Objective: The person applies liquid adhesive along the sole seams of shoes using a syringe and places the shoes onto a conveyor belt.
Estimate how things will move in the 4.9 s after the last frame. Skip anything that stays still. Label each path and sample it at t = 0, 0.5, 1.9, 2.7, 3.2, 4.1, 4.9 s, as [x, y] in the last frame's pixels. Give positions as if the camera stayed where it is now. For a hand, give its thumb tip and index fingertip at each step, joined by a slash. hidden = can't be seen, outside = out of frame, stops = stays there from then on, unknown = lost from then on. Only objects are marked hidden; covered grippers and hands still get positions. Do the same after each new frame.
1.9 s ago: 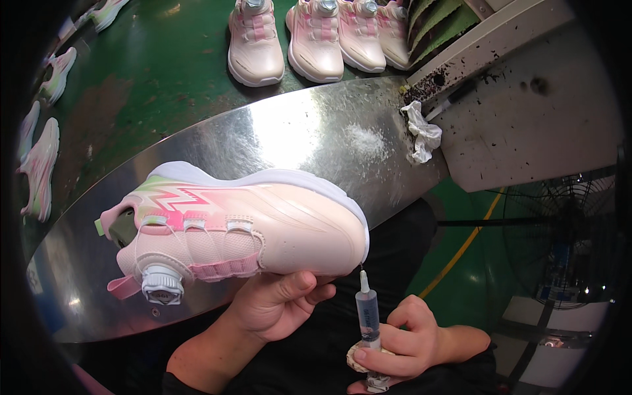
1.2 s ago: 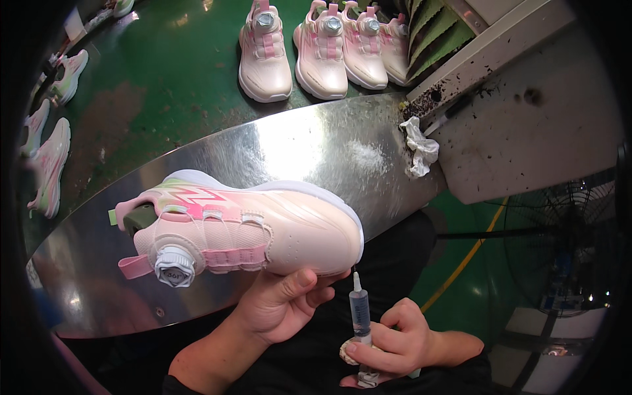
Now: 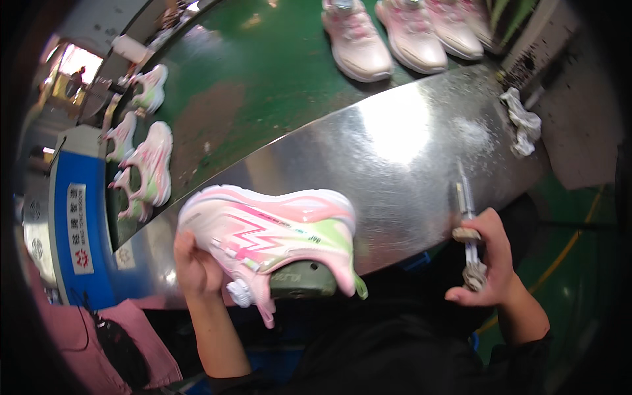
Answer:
adhesive syringe: [465, 209] [492, 179] [407, 262] [421, 270] [490, 170] [464, 140] [468, 140]
pink sneaker with dial: [269, 240] [292, 223] hidden [292, 234] [287, 229] [327, 43] [327, 43]
pink sneaker with dial: [151, 165] [151, 165] [151, 165] [151, 165] [151, 165] [151, 165] [178, 151]
left hand: [190, 233]/[205, 208] [219, 169]/[236, 167] unknown
right hand: [445, 295]/[468, 227] [476, 267]/[497, 184] [524, 277]/[445, 262] [541, 302]/[460, 270] [493, 302]/[505, 194] [443, 220]/[463, 157] [447, 220]/[471, 156]

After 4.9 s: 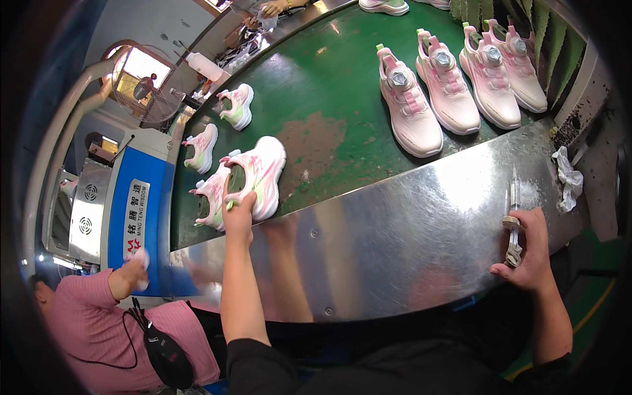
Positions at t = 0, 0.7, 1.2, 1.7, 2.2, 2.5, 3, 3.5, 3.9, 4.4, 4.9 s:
adhesive syringe: [515, 202] [531, 224] [532, 242] [467, 296] [425, 311] [415, 307] [412, 302] [432, 286] [431, 278] [432, 288] [439, 311]
pink sneaker with dial: [259, 178] [362, 226] [380, 241] [379, 279] [392, 294] [388, 294] [379, 289] [365, 274] [359, 263] [361, 257] [362, 257]
left hand: [255, 196]/[236, 178] [307, 192]/[312, 185] [352, 198]/[343, 173] [346, 275]/[340, 207] [359, 303]/[362, 243] [354, 307]/[351, 244] [346, 297]/[345, 235] [330, 269]/[330, 206] [314, 243]/[340, 193] [309, 228]/[333, 195] [303, 214]/[335, 198]
right hand: [488, 270]/[516, 216] [530, 255]/[537, 221] [529, 279]/[543, 254] unknown

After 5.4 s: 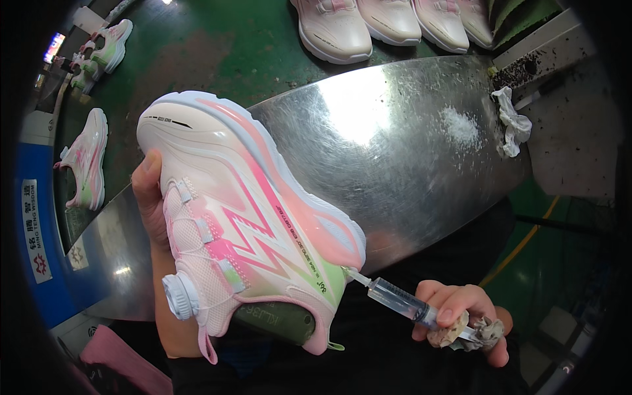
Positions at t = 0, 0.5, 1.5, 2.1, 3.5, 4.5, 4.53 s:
adhesive syringe: [402, 301] [400, 297] [365, 282] [365, 302] [477, 350] [446, 340] [446, 339]
pink sneaker with dial: [249, 222] [244, 228] [221, 261] [245, 282] [326, 273] [331, 235] [331, 234]
left hand: [148, 153]/[195, 124] [149, 144]/[189, 126] [178, 305]/[156, 268] [223, 356]/[217, 312] [394, 321]/[401, 245] [396, 294]/[426, 263] [396, 292]/[425, 261]
right hand: [508, 360]/[442, 320] [501, 354]/[437, 317] [426, 380]/[387, 309] outside/[391, 336] outside/[490, 390] outside/[435, 374] outside/[434, 373]

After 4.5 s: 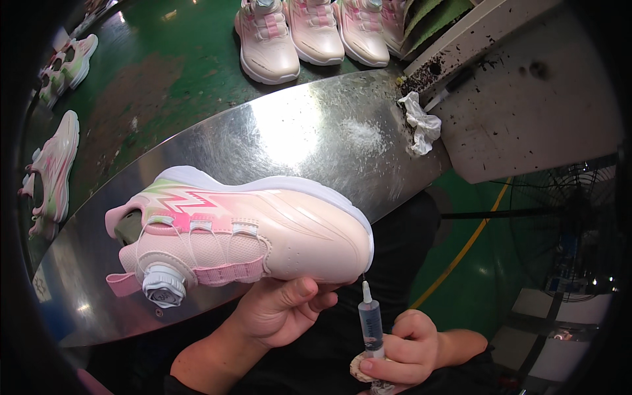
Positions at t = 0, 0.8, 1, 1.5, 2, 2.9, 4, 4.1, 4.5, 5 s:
adhesive syringe: [372, 328] [399, 231] [385, 214] [372, 191] [381, 173] [378, 169] [401, 218] [367, 256] [259, 312] [241, 305]
pink sneaker with dial: [242, 235] [189, 286] [192, 248] [214, 50] stops
pink sneaker with dial: [55, 168] [55, 168] [55, 168] [55, 168] [57, 160] [119, 217] [160, 258] [134, 277] [98, 295] [91, 300]
left hand: [300, 280]/[329, 253] [222, 374]/[235, 313] [201, 341]/[198, 276] [98, 205]/[100, 186] [54, 203]/[46, 193] [124, 291]/[79, 248] [117, 250]/[119, 167] [126, 274]/[112, 181] [150, 312]/[115, 217] [150, 315]/[114, 215]
right hand: outside/[366, 361] [379, 336]/[401, 266] [370, 314]/[386, 244] [373, 269]/[371, 215] [400, 229]/[391, 200] [388, 242]/[378, 183] [548, 222]/[471, 204] [560, 236]/[464, 241] [557, 310]/[348, 341] [536, 332]/[307, 330]

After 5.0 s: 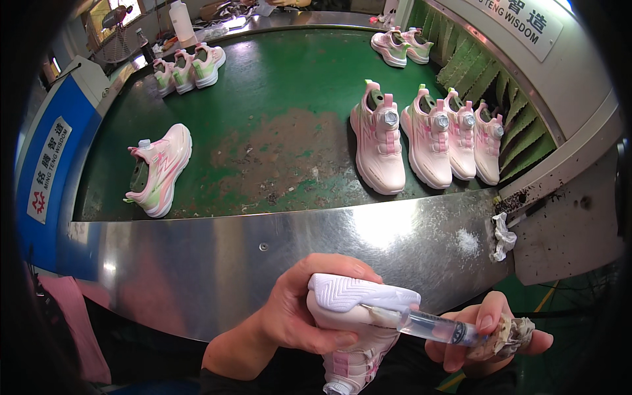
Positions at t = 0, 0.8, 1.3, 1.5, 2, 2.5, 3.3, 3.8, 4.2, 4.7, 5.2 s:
adhesive syringe: [438, 328] [425, 303] [415, 306] [415, 310] [413, 333] [414, 345] [410, 333] [398, 324] [394, 332] [398, 341] [392, 364]
pink sneaker with dial: [360, 324] [350, 292] [345, 284] [335, 281] [324, 279] [320, 280] [306, 291] [277, 303] [271, 318] [312, 329] [329, 322]
left hand: [351, 337]/[364, 269] [319, 287]/[322, 221] [310, 254]/[336, 219] [293, 245]/[315, 214] [277, 216]/[307, 210] [281, 209]/[309, 202] [259, 231]/[286, 232] [228, 319]/[214, 285] [204, 337]/[211, 319] [268, 387]/[269, 348] [304, 392]/[316, 357]
right hand: [546, 334]/[488, 323] [518, 342]/[464, 311] [498, 347]/[447, 312] [495, 352]/[444, 319] [491, 366]/[442, 340] [487, 373]/[441, 351] [474, 373]/[430, 343] [447, 383]/[410, 339] [441, 394]/[407, 346] outside/[411, 357] outside/[412, 376]

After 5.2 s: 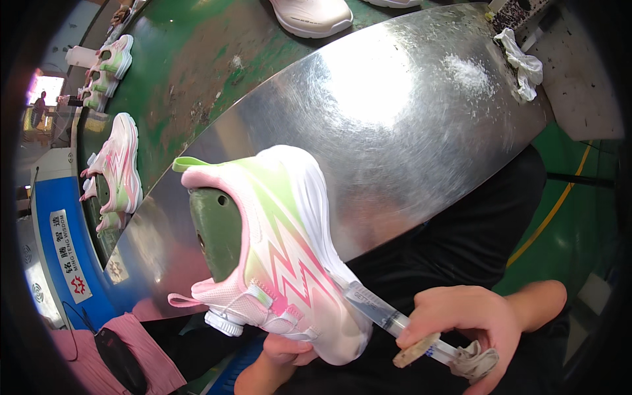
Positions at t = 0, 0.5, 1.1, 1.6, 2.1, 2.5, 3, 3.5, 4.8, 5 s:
adhesive syringe: [377, 309] [464, 341] [504, 319] [484, 310] [471, 308] [469, 302] [478, 135] [450, 95] [483, 124] [508, 127]
pink sneaker with dial: [276, 255] [305, 254] [332, 236] [338, 215] [331, 204] [328, 199] [278, 259] [259, 2] stops
pink sneaker with dial: [117, 165] [117, 165] [117, 165] [117, 165] [117, 165] [117, 165] [117, 165] [117, 165] [117, 165] [225, 197]
left hand: [300, 343]/[314, 290] [356, 312]/[379, 255] [406, 283]/[407, 195] [415, 259]/[420, 199] [414, 258]/[431, 214] [409, 257]/[427, 214] [306, 355]/[316, 281] [261, 98]/[275, 85] [172, 264]/[146, 215] [160, 160]/[168, 153]

